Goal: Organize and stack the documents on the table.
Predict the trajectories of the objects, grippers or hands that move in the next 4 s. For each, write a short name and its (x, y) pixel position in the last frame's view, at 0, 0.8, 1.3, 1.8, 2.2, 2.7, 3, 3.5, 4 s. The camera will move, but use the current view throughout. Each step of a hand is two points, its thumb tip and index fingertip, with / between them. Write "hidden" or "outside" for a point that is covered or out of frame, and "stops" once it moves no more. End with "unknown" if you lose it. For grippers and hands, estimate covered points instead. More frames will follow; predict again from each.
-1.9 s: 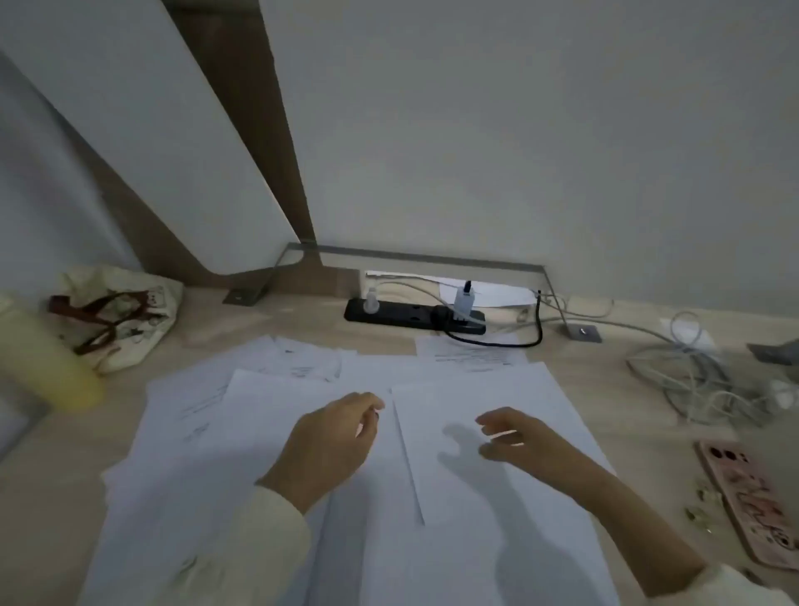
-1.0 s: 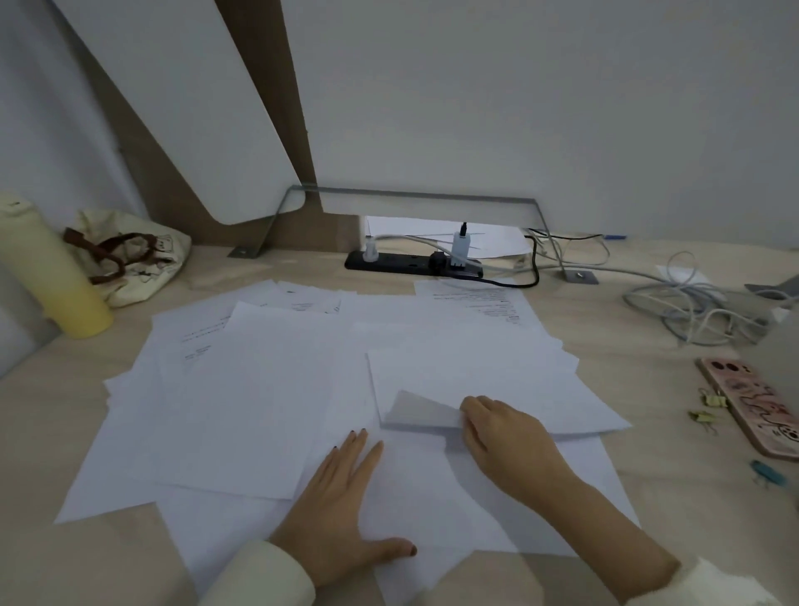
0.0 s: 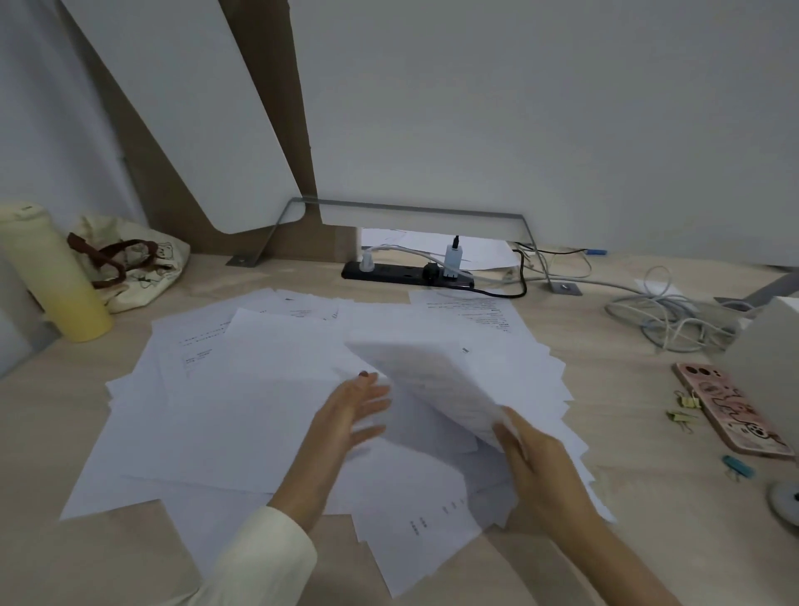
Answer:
sheet with dense text: (437, 387) (492, 394) (502, 398) (475, 399) (472, 404) (460, 360) (563, 279) (468, 296) hidden
sheet with boxed text: hidden hidden (388, 413) (357, 383) (341, 324) (346, 378) (350, 318) (313, 282) (376, 364)
left hand: (378, 371)/(386, 375) (369, 352)/(384, 367) (357, 360)/(370, 359) (336, 351)/(346, 342) (301, 364)/(285, 334) (425, 305)/(423, 321) (328, 248)/(342, 254) (204, 255)/(221, 230) (273, 319)/(265, 308)
right hand: (495, 423)/(475, 404) (542, 363)/(525, 345) (548, 365)/(533, 356) (523, 360)/(510, 361) (525, 358)/(508, 365) (517, 284)/(508, 293) (627, 242)/(614, 234) (489, 261)/(480, 250) (443, 288)/(406, 289)

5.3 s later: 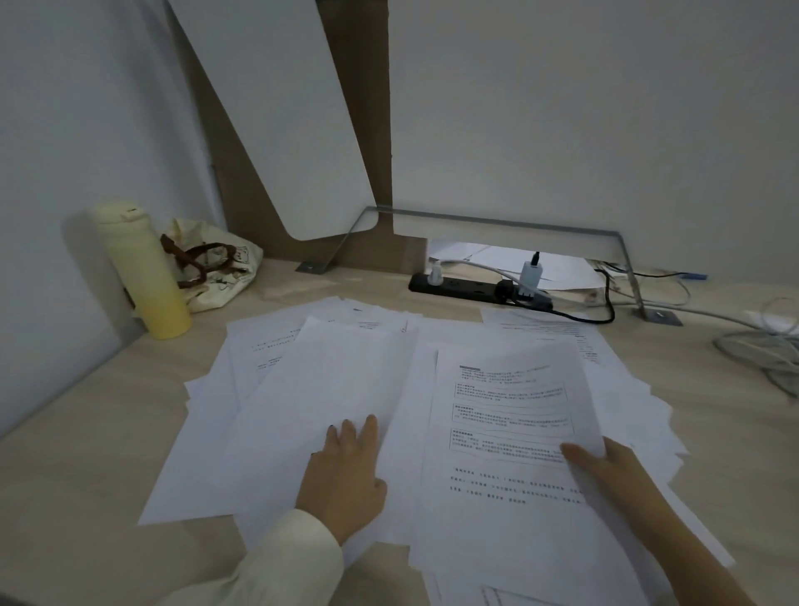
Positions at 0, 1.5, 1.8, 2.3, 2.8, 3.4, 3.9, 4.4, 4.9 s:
sheet with dense text: (327, 406) (490, 455) (474, 432) (342, 436) (307, 454) (307, 454) (307, 456) (276, 450) (275, 431)
sheet with dense text: hidden hidden hidden (480, 378) (480, 378) (438, 427) (548, 258) (438, 470) (400, 473)
left hand: (374, 462)/(368, 408) (414, 470)/(425, 435) (405, 398)/(405, 387) (296, 421)/(293, 403) (241, 436)/(243, 426) (242, 438)/(245, 427) (237, 436)/(240, 421) (240, 440)/(246, 428) (240, 437)/(247, 423)
right hand: (562, 446)/(558, 440) (546, 451)/(534, 421) (542, 442)/(520, 401) (404, 409)/(395, 387) (535, 421)/(545, 405) (491, 430)/(499, 435) (557, 369)/(529, 352) (546, 440)/(549, 395) (534, 470)/(528, 448)

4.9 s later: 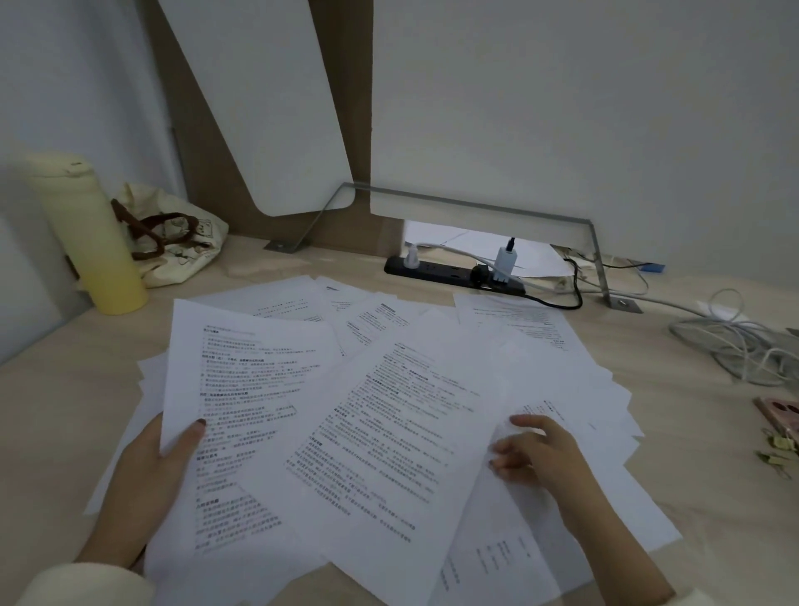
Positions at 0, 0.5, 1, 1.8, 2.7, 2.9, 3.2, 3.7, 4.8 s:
sheet with dense text: (243, 412) (243, 403) (222, 380) (205, 355) (157, 359) (165, 361) (148, 383) (127, 365) hidden
sheet with dense text: (381, 450) (362, 449) (308, 464) (299, 424) (284, 390) (289, 411) (219, 468) (192, 475) hidden
sheet with boxed text: hidden hidden (443, 358) (437, 380) (475, 274) (382, 305) (268, 389) (289, 405) (349, 306)
left hand: (205, 417)/(213, 402) (223, 417)/(224, 400) (230, 433)/(233, 414) (202, 425)/(203, 397) (185, 421)/(177, 386) (188, 421)/(184, 391) (187, 421)/(176, 389) (179, 423)/(176, 388) (280, 278)/(278, 225)
right hand: (511, 445)/(505, 425) (461, 424)/(463, 421) (422, 397)/(413, 381) (470, 368)/(506, 350) (559, 334)/(560, 330) (481, 377)/(476, 377) (340, 452)/(344, 513) (357, 353)/(390, 332) (452, 278)/(428, 248)

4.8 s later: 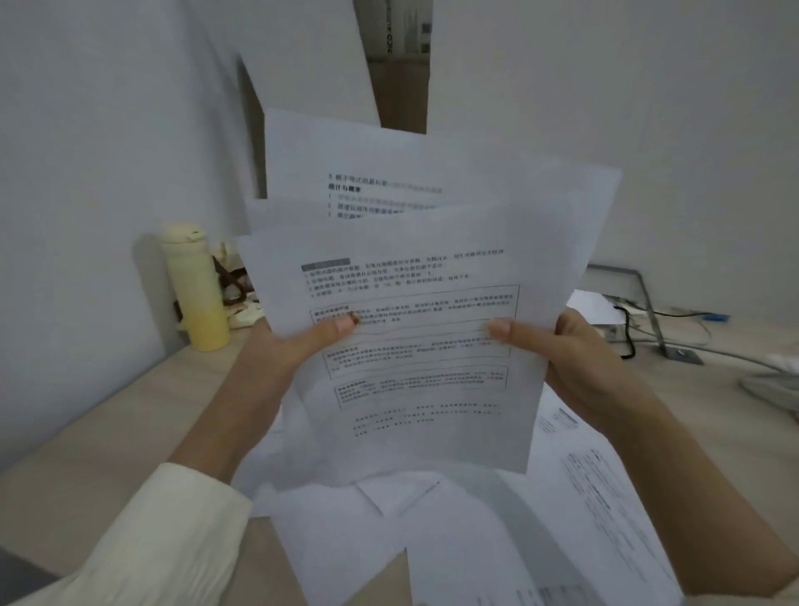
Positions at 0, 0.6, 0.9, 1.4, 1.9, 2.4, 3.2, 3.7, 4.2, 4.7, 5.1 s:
sheet with boxed text: (412, 350) (461, 391) (466, 391) (641, 468) outside (728, 536) stops
sheet with boxed text: (434, 389) (434, 389) (434, 389) (434, 389) (434, 389) (434, 389) (434, 389) (470, 405) (457, 432) (472, 418) (491, 425)
sheet with boxed text: (302, 386) (302, 386) (302, 386) (302, 386) (302, 386) (302, 386) (302, 386) (302, 386) (337, 395) (367, 426) (386, 428)
left hand: (357, 327)/(357, 286) (403, 435)/(399, 390) (418, 427)/(411, 409) (540, 433)/(548, 433) (708, 570)/(689, 598) (614, 520)/(582, 460) (409, 541)/(393, 512) (420, 485)/(426, 448) (362, 462)/(344, 455) (422, 402)/(426, 396) (372, 443)/(353, 405)
right hand: (493, 328)/(473, 303) (503, 422)/(489, 396) (513, 429)/(499, 414) (730, 462)/(717, 466) outside (751, 555)/(747, 517) (546, 447)/(545, 428) (438, 418)/(427, 405) (468, 471)/(458, 465) (466, 470)/(451, 448) (469, 466)/(464, 409)

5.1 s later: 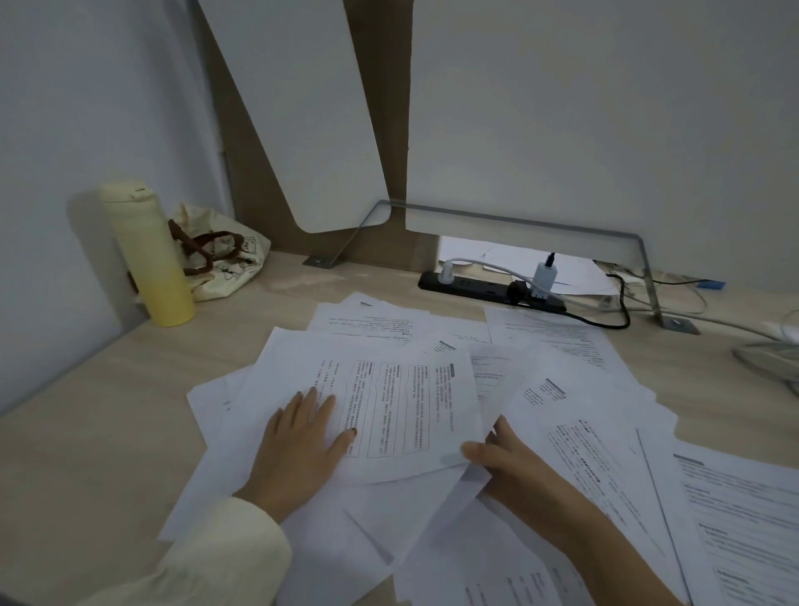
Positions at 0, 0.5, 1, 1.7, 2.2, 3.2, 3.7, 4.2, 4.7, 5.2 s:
sheet with boxed text: (481, 406) (511, 367) (507, 453) (320, 318) (226, 369) (224, 366) (197, 369) (208, 379) (181, 379) (115, 378)
sheet with boxed text: (368, 406) (398, 414) (381, 388) (418, 407) (314, 452) (310, 456) (298, 440) (285, 459) (277, 449) (242, 451)
sheet with dense text: hidden hidden hidden hidden hidden hidden (496, 376) (447, 433) (432, 406) (423, 318)
left hand: (351, 425)/(331, 384) (378, 376)/(346, 317) (340, 342)/(348, 340) (360, 388)/(365, 373) (244, 435)/(253, 410) (233, 440)/(245, 414) (222, 439)/(230, 413) (233, 442)/(241, 417) (209, 445)/(216, 421) (158, 441)/(168, 416)
right hand: (456, 454)/(451, 389) (497, 434)/(485, 421) (522, 388)/(488, 385) (475, 390)/(459, 372) (486, 435)/(486, 434) (405, 430)/(418, 435) (574, 373)/(562, 374) (549, 430)/(554, 406) (412, 483)/(413, 434) (500, 360)/(488, 338)

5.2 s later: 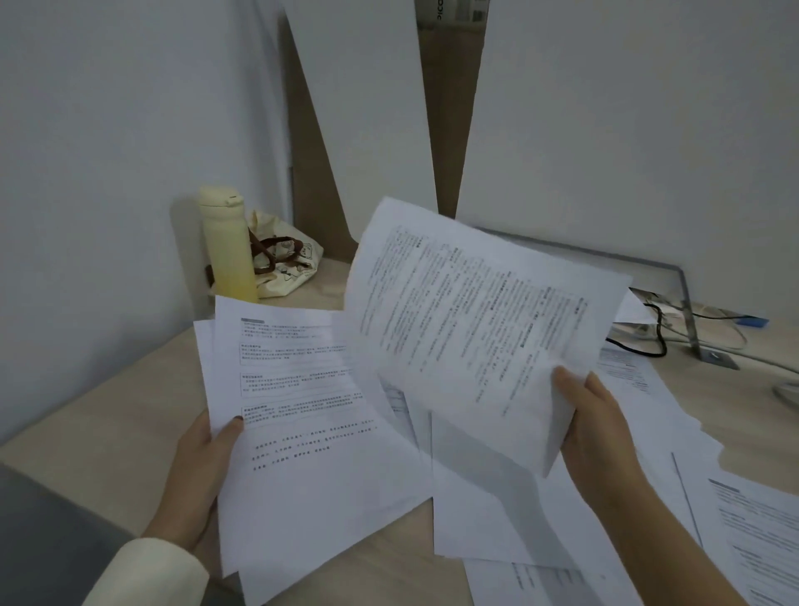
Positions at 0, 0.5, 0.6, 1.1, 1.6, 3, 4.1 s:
sheet with boxed text: (306, 431) (255, 420) (294, 363) hidden hidden hidden hidden
sheet with dense text: (474, 327) (406, 409) (392, 456) (337, 442) (323, 448) (320, 448) (273, 429)
sheet with boxed text: hidden hidden hidden hidden (418, 396) (418, 396) (385, 468)
left hand: (241, 413)/(246, 394) (248, 417)/(256, 396) (247, 412)/(258, 393) (255, 393)/(276, 388) (257, 414)/(258, 392) (250, 423)/(258, 404) (253, 419)/(263, 401)
right hand: (552, 368)/(541, 347) (506, 392)/(487, 385) (491, 371)/(475, 374) (353, 323)/(347, 315) (428, 376)/(430, 363) (439, 462)/(462, 427) (451, 416)/(460, 431)

